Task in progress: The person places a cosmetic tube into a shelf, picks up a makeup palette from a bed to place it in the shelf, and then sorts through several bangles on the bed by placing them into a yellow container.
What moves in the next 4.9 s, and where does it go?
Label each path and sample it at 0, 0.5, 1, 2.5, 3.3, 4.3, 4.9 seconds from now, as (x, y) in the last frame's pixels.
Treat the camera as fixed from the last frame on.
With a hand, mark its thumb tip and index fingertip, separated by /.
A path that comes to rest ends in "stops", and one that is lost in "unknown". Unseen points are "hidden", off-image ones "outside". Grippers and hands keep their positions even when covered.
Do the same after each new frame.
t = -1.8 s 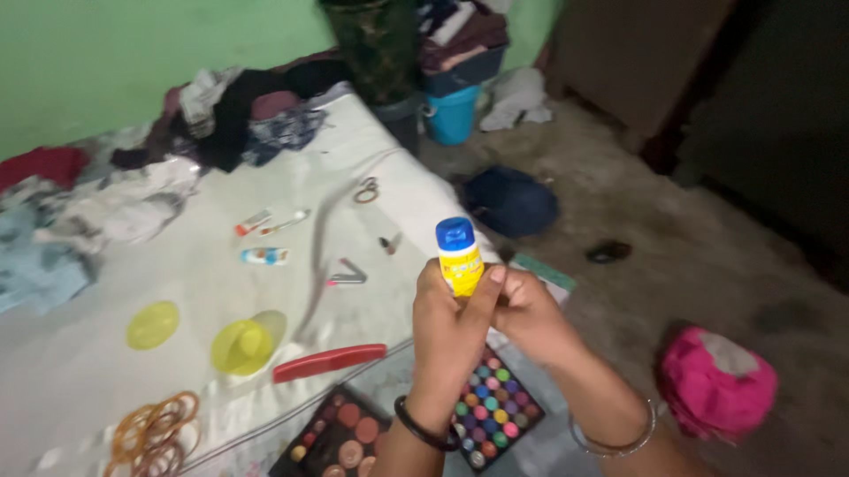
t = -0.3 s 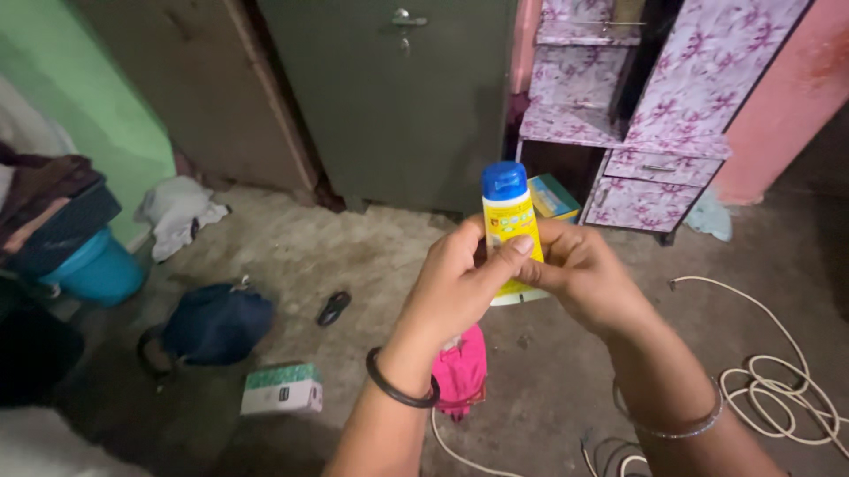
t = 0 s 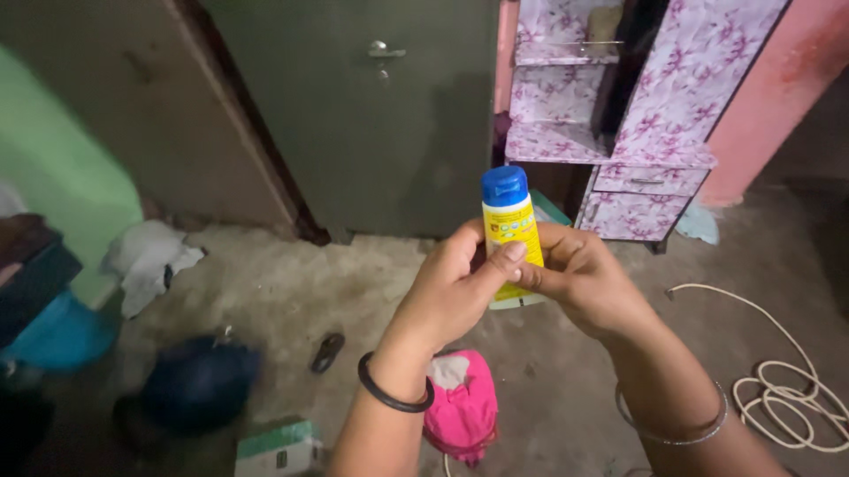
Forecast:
yellow cosmetic tube with blue cap: (511, 236) (551, 162) (601, 107) outside outside outside outside
left hand: (519, 249)/(519, 232) (556, 171)/(558, 165) (604, 111)/(602, 114) outside outside outside outside
right hand: (511, 270)/(493, 251) (547, 195)/(535, 180) (595, 137)/(583, 129) outside outside outside outside

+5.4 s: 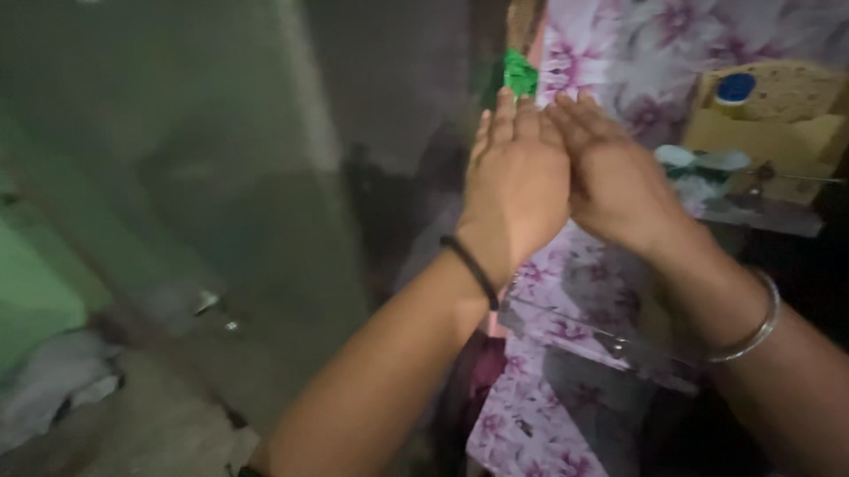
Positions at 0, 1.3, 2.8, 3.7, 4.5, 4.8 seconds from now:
left hand: (548, 163)/(539, 109) outside unknown
right hand: (564, 181)/(556, 106) outside unknown

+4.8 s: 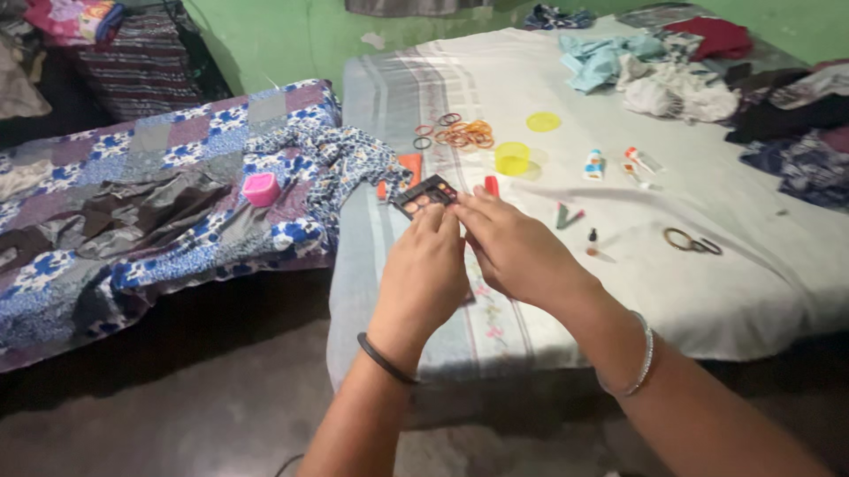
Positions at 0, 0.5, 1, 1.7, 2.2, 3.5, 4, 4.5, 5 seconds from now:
multicolour eyeshadow palette: (429, 283) (429, 283) (429, 283) (428, 285) (422, 277) (422, 193) (424, 202) stops
left hand: (455, 243)/(456, 225) (423, 235)/(420, 222) (423, 254)/(416, 239) (421, 273)/(396, 272) (422, 264)/(390, 274) (422, 191)/(399, 199) (425, 201)/(402, 211) (424, 204)/(403, 211) (418, 202)/(399, 194)
right hand: (475, 241)/(458, 207) (431, 230)/(423, 208) (442, 248)/(438, 239) (436, 278)/(449, 273) (428, 270)/(440, 261) (433, 188)/(436, 180) (438, 195)/(435, 189) (438, 201)/(434, 192) (422, 195)/(415, 187)

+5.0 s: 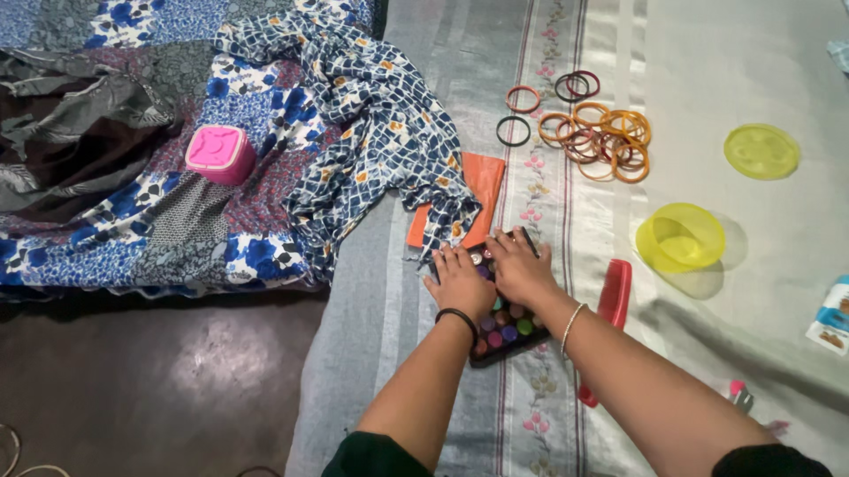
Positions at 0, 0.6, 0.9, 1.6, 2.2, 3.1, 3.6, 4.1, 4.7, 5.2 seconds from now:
multicolour eyeshadow palette: (496, 301) (490, 299) (494, 298) (486, 304) (472, 326) (470, 337) (463, 349) (377, 381) outside outside
left hand: (489, 283)/(457, 247) (494, 278)/(462, 246) (489, 275)/(460, 247) (497, 284)/(458, 257) (479, 310)/(412, 300) (476, 308)/(407, 314) (460, 319)/(386, 315) (353, 342)/(263, 339) outside outside
right hand: (500, 267)/(490, 238) (491, 265)/(474, 241) (493, 270)/(479, 241) (493, 275)/(516, 245) (482, 303)/(526, 279) (476, 297)/(516, 298) (464, 305)/(524, 284) (387, 328)/(448, 276) (92, 453)/(177, 323) outside

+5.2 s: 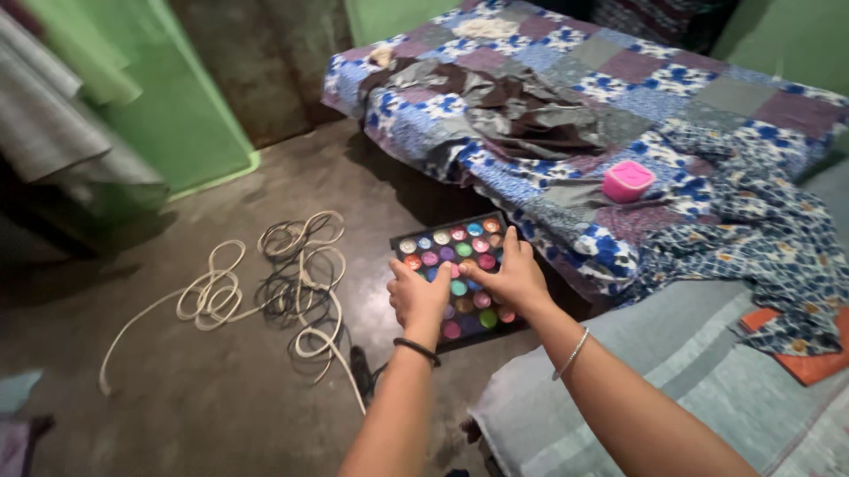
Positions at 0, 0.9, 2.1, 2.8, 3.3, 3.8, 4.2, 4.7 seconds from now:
multicolour eyeshadow palette: (460, 282) (248, 415) outside outside outside outside outside outside
left hand: (450, 266)/(388, 260) (221, 407)/(143, 458) outside outside outside outside outside outside
right hand: (462, 273)/(517, 228) (245, 389)/(268, 320) (15, 457)/(30, 376) outside outside outside outside outside

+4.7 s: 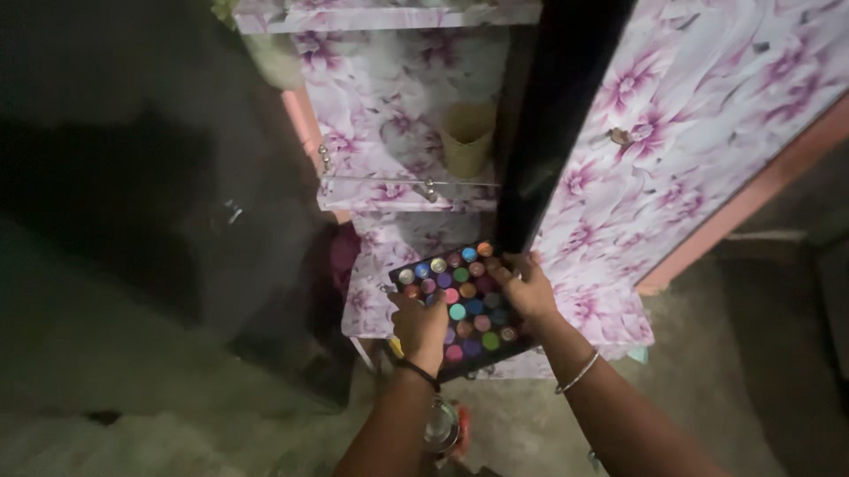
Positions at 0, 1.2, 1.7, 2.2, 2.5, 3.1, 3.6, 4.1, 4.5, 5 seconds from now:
multicolour eyeshadow palette: (460, 310) (467, 291) (462, 277) (458, 278) (457, 279) (447, 263) (450, 253) (445, 245) stops
left hand: (445, 292)/(388, 294) (430, 278)/(433, 286) (428, 273)/(430, 269) (420, 264)/(426, 266) (421, 264)/(430, 269) (443, 274)/(433, 261) (455, 299)/(441, 267) (429, 273)/(419, 247) (448, 284)/(425, 254) (443, 274)/(428, 244)
right hand: (492, 266)/(505, 257) (497, 270)/(495, 256) (502, 263)/(485, 262) (496, 278)/(485, 261) (487, 268)/(484, 262) (467, 281)/(468, 259) (473, 291)/(471, 247) (469, 282)/(471, 241) (457, 276)/(458, 244) (454, 269)/(457, 237)

